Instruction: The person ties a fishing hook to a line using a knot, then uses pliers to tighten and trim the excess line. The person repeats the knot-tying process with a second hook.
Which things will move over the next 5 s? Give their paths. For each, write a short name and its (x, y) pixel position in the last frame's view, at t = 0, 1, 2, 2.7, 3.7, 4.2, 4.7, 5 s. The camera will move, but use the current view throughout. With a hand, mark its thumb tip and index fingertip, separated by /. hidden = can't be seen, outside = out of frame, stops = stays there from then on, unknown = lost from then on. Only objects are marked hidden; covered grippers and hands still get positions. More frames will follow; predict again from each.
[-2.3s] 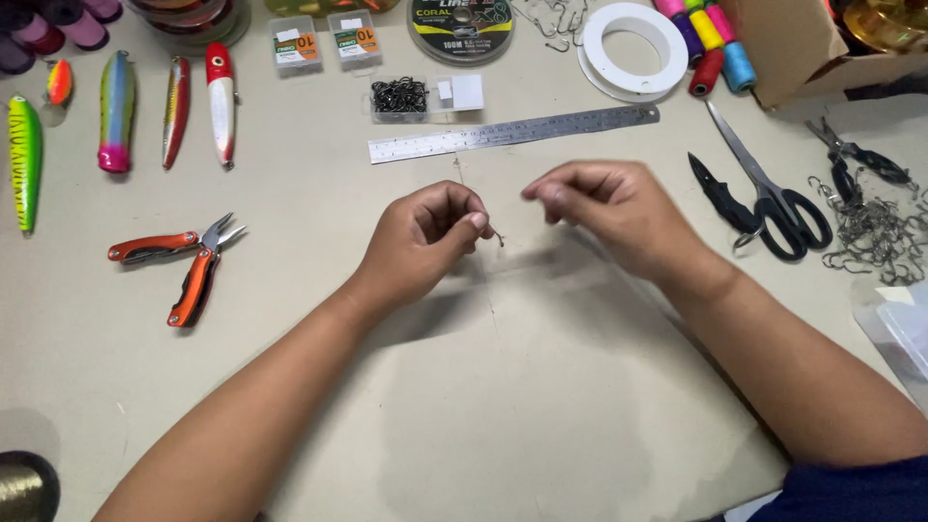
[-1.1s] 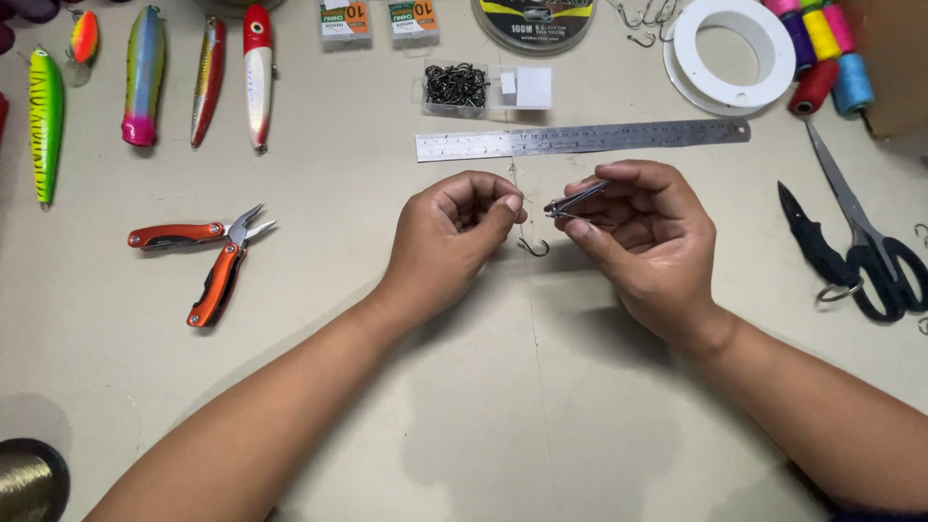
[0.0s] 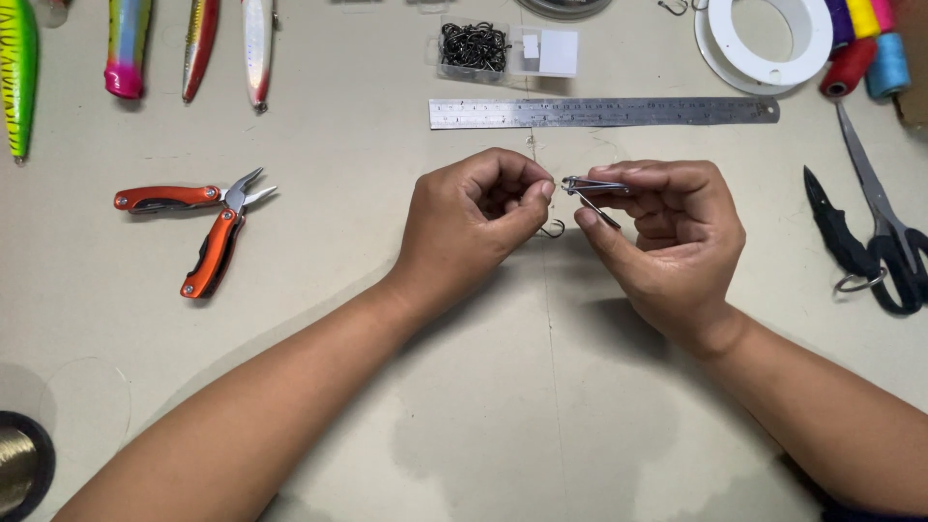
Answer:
silver nail clipper: (592, 193) (581, 198) (737, 155) (737, 185) stops
black fishing hook: (552, 229) (553, 226) (551, 228) hidden (573, 243) (580, 242) stops
thin clear fishing line: (552, 207) (550, 199) (538, 201) hidden (520, 228) (518, 260) stops
left hand: (549, 192)/(548, 194) (546, 192)/(549, 191) (530, 177)/(526, 182) (517, 183)/(524, 179) (506, 246)/(506, 213) (445, 19)/(465, 27) (450, 16)/(464, 26) (455, 7)/(464, 18)
right hand: (583, 218)/(632, 182) (573, 227)/(623, 210) (725, 165)/(744, 98) (566, 236)/(566, 228) (553, 136)/(537, 154) (535, 161)/(534, 179) stops

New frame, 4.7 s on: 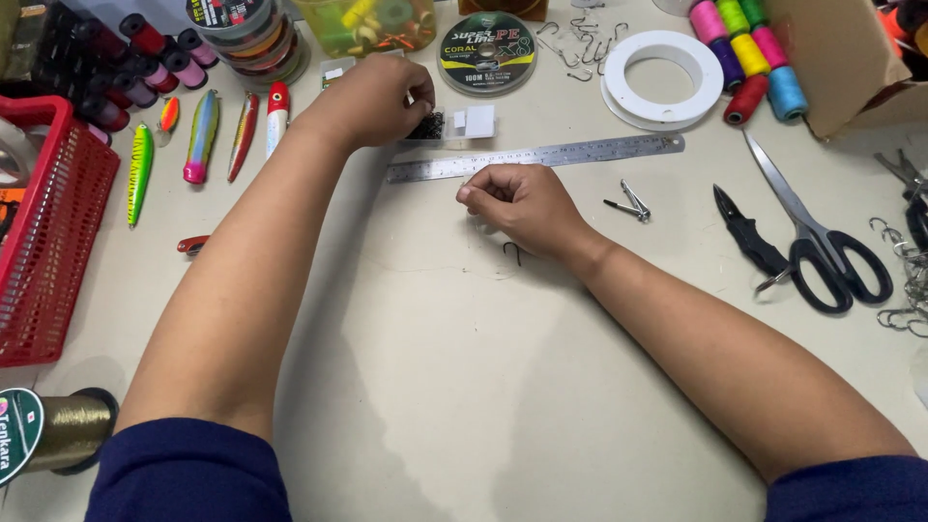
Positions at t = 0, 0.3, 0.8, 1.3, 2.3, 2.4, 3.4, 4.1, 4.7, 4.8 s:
black fishing hook: (512, 251) (513, 251) (514, 253) (513, 252) (537, 244) (537, 244) (527, 234) (521, 223) stops
black fishing hook: hidden hidden (431, 105) (445, 89) (484, 189) (484, 189) (475, 184) (487, 193) stops
thin clear fishing line: (464, 268) (465, 269) (465, 271) (465, 269) (348, 228) (348, 229) (341, 227) (335, 221) (336, 227) (336, 228)
left hand: (411, 105)/(426, 111) (413, 100)/(425, 106) (410, 94)/(430, 97) (436, 96)/(444, 80) (466, 190)/(476, 185) (466, 190)/(475, 185) (463, 183)/(468, 175) (472, 193)/(480, 182) stops
right hand: (462, 193)/(466, 206) (463, 192)/(465, 206) (464, 194)/(468, 207) (467, 191)/(468, 205) (489, 211)/(489, 227) (488, 209)/(488, 225) (491, 206)/(488, 182) (527, 162)/(515, 160) (501, 184)/(503, 168) (500, 185)/(501, 171)

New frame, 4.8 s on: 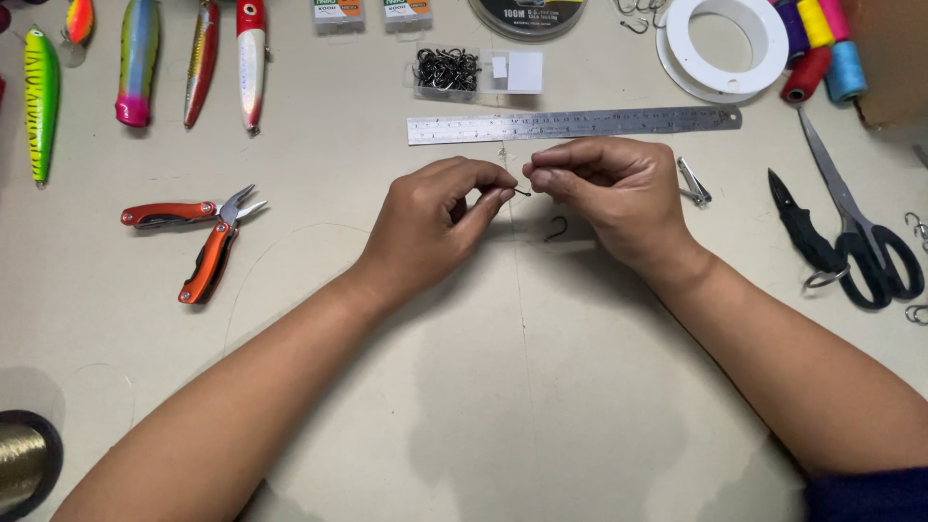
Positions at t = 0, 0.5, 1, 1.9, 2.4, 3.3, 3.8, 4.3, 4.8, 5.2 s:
black fishing hook: (522, 191) (519, 190) (511, 183) (505, 173) (510, 173) (489, 185) (489, 187) (498, 185) (504, 182) (508, 179)
thin clear fishing line: (322, 223) (316, 226) (312, 226) (308, 224) (314, 241) (310, 223) (307, 228) (294, 234) (294, 240) (391, 209)
left hand: (501, 189)/(512, 178) (500, 189)/(511, 177) (494, 185)/(505, 174) (487, 170)/(494, 159) (492, 174)/(502, 164) (509, 187)/(507, 181) (509, 187)/(510, 187) (494, 173)/(496, 175) (504, 188)/(516, 179) (493, 177)/(502, 171)
right hand: (534, 178)/(536, 160) (534, 177)/(536, 162) (524, 188)/(519, 172) (522, 190)/(538, 116) (523, 183)/(518, 172) (513, 193)/(511, 199) (509, 192)/(511, 203) (514, 190)/(508, 186) (519, 192)/(512, 192) (520, 187)/(511, 179)

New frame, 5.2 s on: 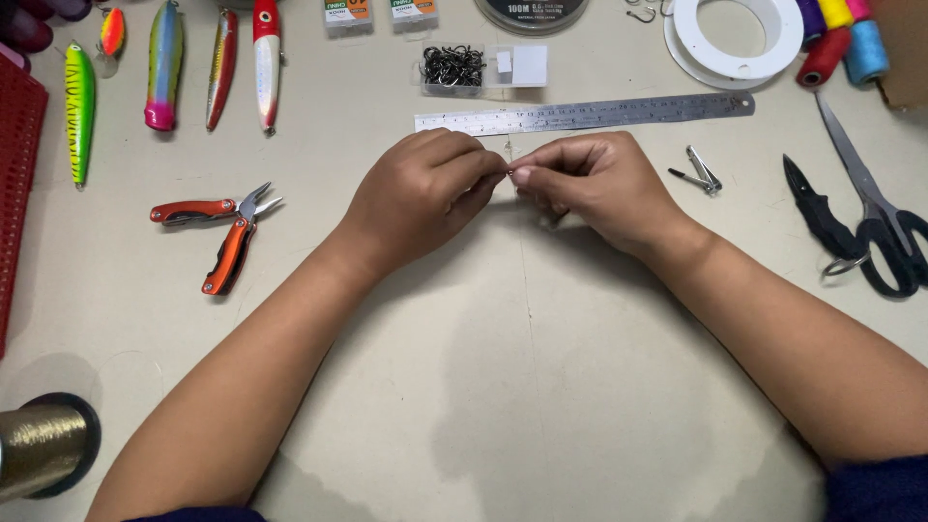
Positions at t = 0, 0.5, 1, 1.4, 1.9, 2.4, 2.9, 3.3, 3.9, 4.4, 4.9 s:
black fishing hook: hidden (549, 210) (548, 209) (542, 205) (541, 201) (519, 206) stops
black fishing hook: (509, 173) (496, 165) (495, 165) (490, 157) (495, 161) (504, 171) (500, 165) (499, 167) (492, 171) hidden hidden
thin clear fishing line: (393, 204) (506, 165) (512, 164) (515, 158) (521, 163) (511, 176) stops
left hand: (494, 171)/(502, 164) (485, 167)/(491, 160) (485, 167)/(490, 162) (480, 161)/(485, 155) (484, 162)/(490, 156) (494, 174)/(502, 170) (489, 170)/(498, 164) (492, 169)/(496, 164) (491, 172)/(496, 167) (501, 173)/(503, 166) (500, 171)/(505, 165)
right hand: (520, 180)/(512, 172) (517, 170)/(516, 147) (528, 164)/(526, 158) (544, 157)/(541, 164) (562, 147)/(536, 138) (519, 181)/(517, 173) (514, 186)/(511, 161) (520, 172)/(517, 157) (523, 174)/(522, 166) (517, 179)/(517, 168) (516, 177)/(517, 174)

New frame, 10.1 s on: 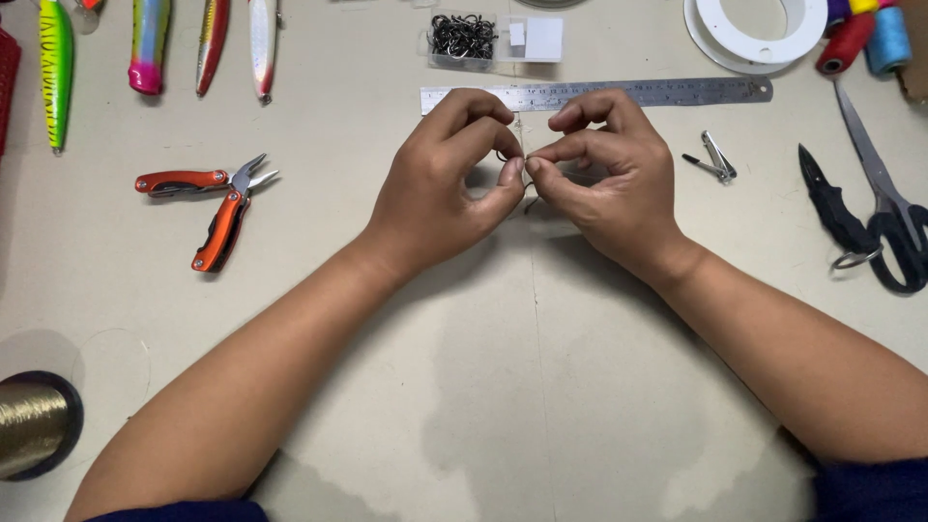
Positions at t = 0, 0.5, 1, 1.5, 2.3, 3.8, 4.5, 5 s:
black fishing hook: (505, 157) hidden hidden hidden (519, 140) (529, 165) (518, 145) (508, 129)
thin clear fishing line: (525, 165) (541, 149) (533, 153) (533, 150) (542, 143) (532, 168) (527, 163) (520, 133)
left hand: (513, 163)/(511, 157) (509, 147)/(524, 154) (505, 144)/(499, 163) (508, 146)/(512, 159) (500, 141)/(499, 143) (515, 171)/(512, 171) (512, 165)/(513, 165) (488, 135)/(501, 131)
right hand: (531, 159)/(535, 159) (534, 153)/(550, 168) (534, 159)/(548, 172) (538, 158)/(547, 162) (577, 128)/(562, 102) (538, 149)/(536, 151) (531, 163)/(526, 164) (534, 168)/(511, 157)

